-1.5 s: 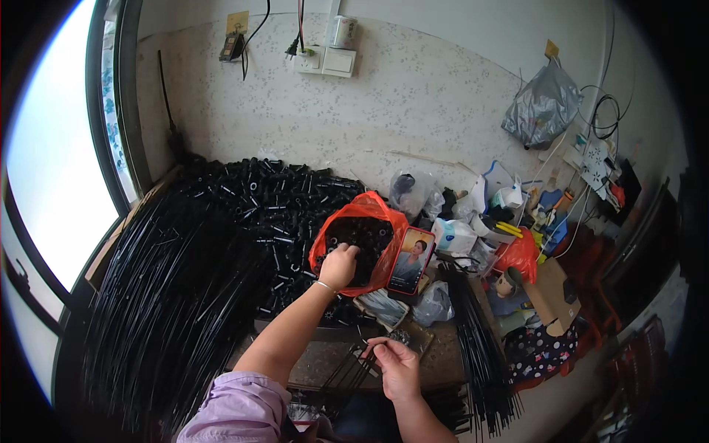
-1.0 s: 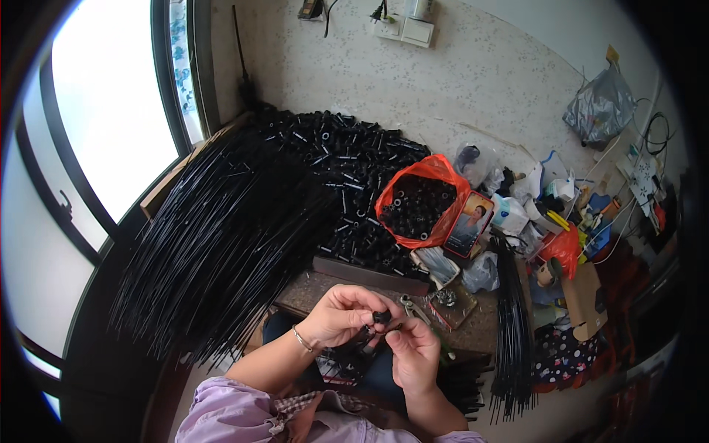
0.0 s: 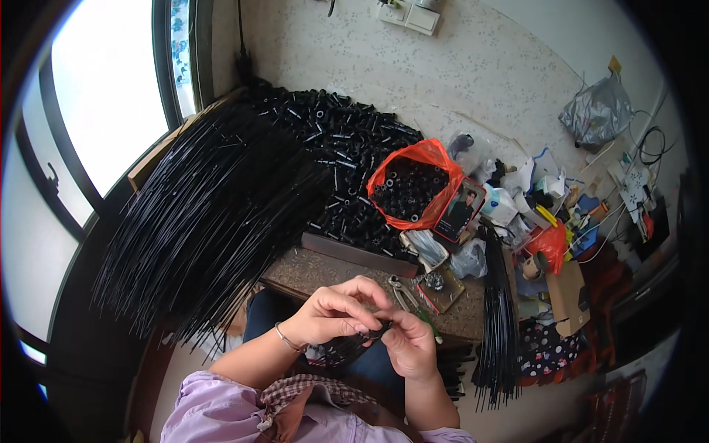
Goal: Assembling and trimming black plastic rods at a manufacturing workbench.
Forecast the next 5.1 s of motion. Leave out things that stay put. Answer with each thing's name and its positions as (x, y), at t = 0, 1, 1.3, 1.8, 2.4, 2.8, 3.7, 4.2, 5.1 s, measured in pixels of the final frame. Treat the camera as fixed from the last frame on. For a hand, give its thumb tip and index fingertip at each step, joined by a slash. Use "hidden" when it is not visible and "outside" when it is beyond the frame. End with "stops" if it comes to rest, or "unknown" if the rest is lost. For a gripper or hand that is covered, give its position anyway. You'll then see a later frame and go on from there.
green-handled pincers: (409, 302) (409, 302) (409, 302) (409, 302) (396, 308) (386, 323) (365, 327) (379, 318) (365, 319)
black plastic ring hub: (380, 324) (376, 323) (356, 322) (360, 316) (368, 317) (353, 307) (317, 283) (328, 280) (329, 282)
wired bundle of black rods: (346, 347) (360, 329) (340, 353) (359, 344) hidden hidden hidden hidden hidden
left hand: (364, 332)/(374, 328) (382, 336)/(385, 315) (338, 319)/(367, 329) (363, 321)/(364, 317) (387, 329)/(397, 318) (329, 257)/(359, 260) (344, 287)/(354, 264) (368, 316)/(357, 273) (366, 327)/(356, 273)
right hand: (389, 335)/(376, 314) (376, 331)/(387, 310) (354, 339)/(394, 289) (378, 323)/(387, 318) (397, 344)/(396, 329) (407, 357)/(415, 353) (374, 349)/(396, 315) (376, 354)/(390, 328) (373, 355)/(387, 325)

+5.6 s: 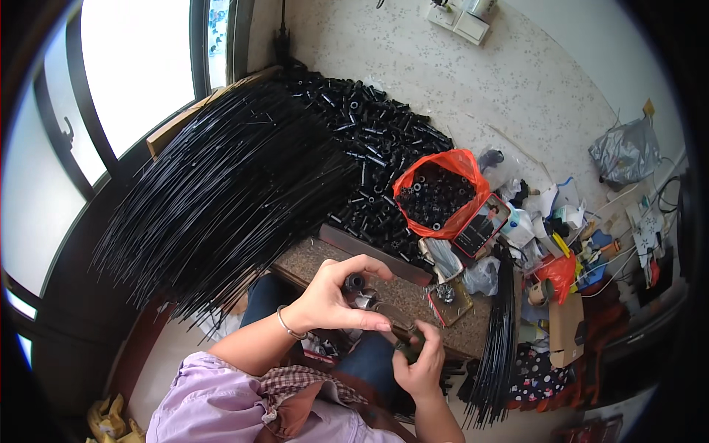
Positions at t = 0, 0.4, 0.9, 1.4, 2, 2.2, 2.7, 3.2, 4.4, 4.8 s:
green-handled pincers: (391, 326) (388, 346) (376, 340) (422, 298) (494, 286) (491, 314) (494, 326) (478, 323) (387, 354) (387, 348)
black plastic ring hub: (354, 282) (368, 289) (371, 295) (367, 292) (390, 324) (410, 323) (396, 352) (390, 325) (359, 307) (352, 295)
left hand: (388, 329)/(387, 277) (401, 319)/(398, 289) (404, 315)/(401, 292) (401, 321)/(396, 288) (415, 350)/(424, 315) (439, 349)/(443, 297) (419, 383)/(436, 320) (418, 356)/(421, 299) (392, 321)/(388, 302) (396, 320)/(390, 288)
right hand: (402, 338)/(424, 322) (390, 377)/(371, 346) (355, 365)/(354, 364) (443, 307)/(446, 299) (450, 298)/(457, 296) (427, 332)/(441, 324) (434, 325)/(449, 320) (403, 337)/(421, 327) (388, 392)/(374, 369) (378, 375)/(381, 347)

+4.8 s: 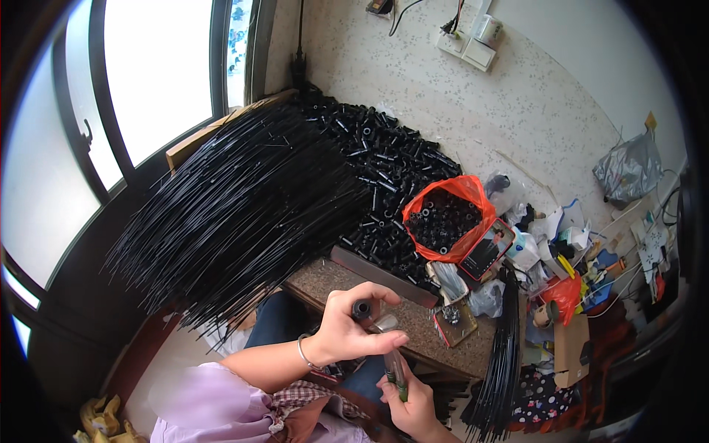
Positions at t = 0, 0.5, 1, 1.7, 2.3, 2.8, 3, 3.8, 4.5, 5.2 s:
green-handled pincers: (392, 361) (380, 360) (382, 360) (409, 337) (419, 326) (427, 335) stops
black plastic ring hub: (361, 309) (358, 312) (364, 315) (368, 307) (326, 254) hidden hidden hidden hidden hidden
wired bundle of black rods: hidden hidden hidden hidden hidden (553, 327) (522, 332) (508, 312) hidden hidden
bunch of thin black rods: hidden hidden hidden hidden hidden hidden hidden (247, 175) (407, 87) (438, 214)
left hand: (402, 332)/(397, 303) (397, 334)/(385, 313) (403, 331)/(383, 318) (404, 313)/(403, 301) (353, 259)/(360, 259) (376, 315)/(378, 312) (317, 271)/(317, 268) (247, 195)/(240, 191) (415, 100)/(390, 104) (438, 235)/(431, 228)
right hand: (383, 387)/(387, 360) (374, 382)/(381, 360) (371, 380)/(381, 358) (401, 362)/(407, 342) (404, 351)/(425, 332) (537, 366)/(549, 360) (521, 373)/(526, 371) (503, 345)/(508, 339) (417, 339)/(413, 327) (398, 327)/(417, 304)

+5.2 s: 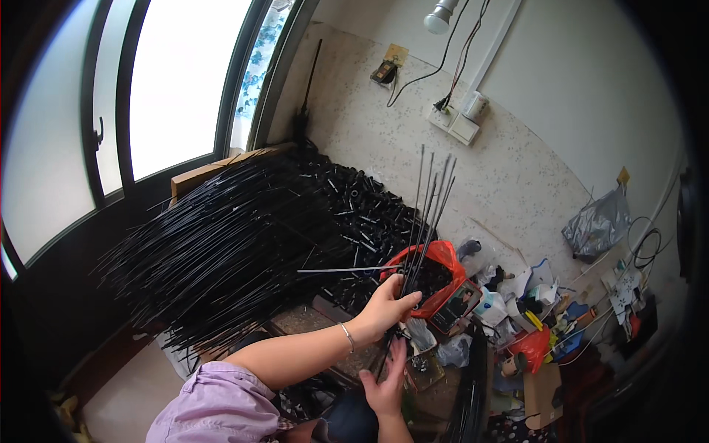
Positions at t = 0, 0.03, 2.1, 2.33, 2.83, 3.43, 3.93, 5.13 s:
bunch of thin black rods: (412, 271) (409, 277) (315, 248) (360, 284) (348, 277) (392, 296) (394, 305) (345, 359)
left hand: (411, 289)/(405, 284) (413, 288)/(409, 286) (332, 250)/(339, 263) (370, 281)/(378, 290) (361, 279)/(368, 282) (407, 301)/(410, 301) (395, 331)/(404, 323) (335, 390)/(344, 388)
right hand: (372, 367)/(390, 348) (367, 362)/(385, 342) (407, 335)/(406, 337) (386, 339)/(375, 338) (408, 346)/(408, 341) (342, 385)/(347, 373) (339, 381)/(352, 360) (391, 326)/(372, 320)

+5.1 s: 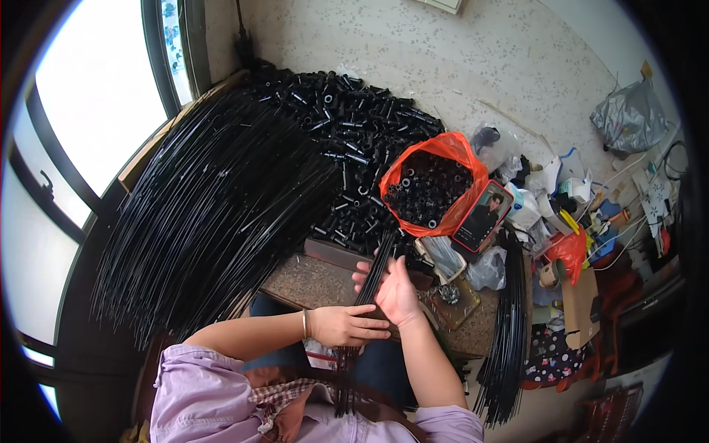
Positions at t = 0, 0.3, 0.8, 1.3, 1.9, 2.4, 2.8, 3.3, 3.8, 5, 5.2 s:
bunch of thin black rods: (359, 308) (365, 298) (362, 299) (369, 296) (374, 288) (359, 305) (358, 313) (361, 303) (365, 305) (347, 317) (346, 315)
thin metal wire: hidden hidden hidden hidden hidden (413, 311) (418, 326) (396, 328) hidden (379, 247) (382, 262)
left hand: (355, 346)/(366, 341) (363, 344)/(382, 334) (363, 339)/(370, 327) (387, 354)/(400, 343) (397, 327)/(411, 318) (400, 318)/(408, 307) (404, 335)/(412, 321) (401, 347)/(405, 331) (356, 337)/(380, 295) (343, 354)/(358, 313) (340, 351)/(357, 312)
right hand: (405, 259)/(383, 250) (406, 273)/(391, 272) (371, 344)/(363, 323) (439, 249)/(440, 247) (434, 256)/(436, 253) (429, 312)/(425, 304) (430, 335)/(426, 325) (412, 335)/(408, 321) (363, 408)/(349, 398) (386, 255)/(386, 252) (393, 267)/(391, 262)

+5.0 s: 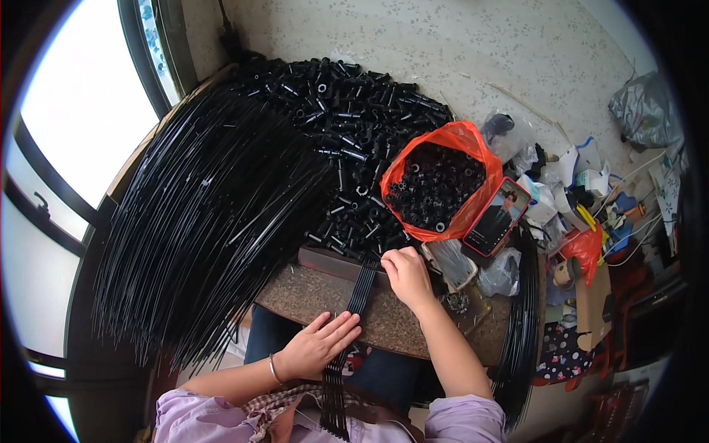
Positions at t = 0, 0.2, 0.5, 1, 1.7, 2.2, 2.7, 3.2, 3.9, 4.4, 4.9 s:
thin metal wire: (379, 255) (382, 270) (378, 269) (373, 269) (385, 274) (392, 257) hidden hidden hidden hidden hidden
left hand: (342, 368)/(356, 326) (339, 365)/(356, 326) (333, 358)/(356, 326) stops
right hand: (386, 263)/(387, 260) (394, 276)/(392, 271) (392, 275)/(388, 271) (392, 269)/(393, 263) (402, 284)/(398, 277) (401, 258)/(402, 253) (443, 263)/(445, 260) (398, 276)/(393, 272) (406, 280)/(404, 272) (411, 280)/(407, 276) (404, 271)/(399, 268)

